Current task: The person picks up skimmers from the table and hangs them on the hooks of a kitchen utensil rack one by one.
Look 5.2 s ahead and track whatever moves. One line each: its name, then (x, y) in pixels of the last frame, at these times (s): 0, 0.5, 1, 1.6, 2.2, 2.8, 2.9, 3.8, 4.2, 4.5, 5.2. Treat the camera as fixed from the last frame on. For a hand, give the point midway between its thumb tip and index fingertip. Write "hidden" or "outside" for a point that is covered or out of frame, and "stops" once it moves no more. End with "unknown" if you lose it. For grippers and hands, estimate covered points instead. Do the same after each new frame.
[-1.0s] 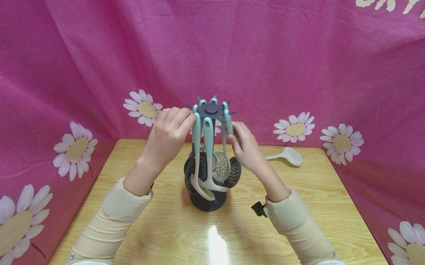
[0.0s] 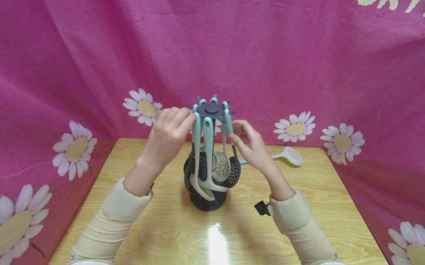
white skimmer with mint handle: (274, 157) (274, 157) (274, 157) (268, 157) (268, 157) (268, 158) (268, 158) (272, 163) (273, 159) (272, 154) (263, 152)
right hand: (233, 129) (250, 130) (252, 149) (252, 161) (252, 162) (250, 162) (250, 163) (252, 164) (255, 153) (260, 144) (257, 133)

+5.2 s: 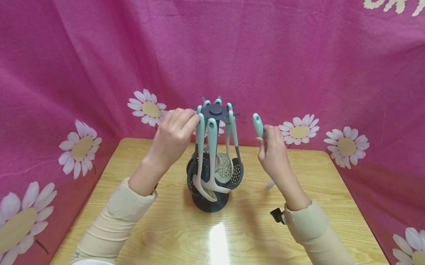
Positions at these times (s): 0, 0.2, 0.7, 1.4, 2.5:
white skimmer with mint handle: (268, 153) (263, 155) (248, 162) (238, 165) (229, 162)
right hand: (260, 134) (255, 135) (242, 141) (233, 143) (227, 142)

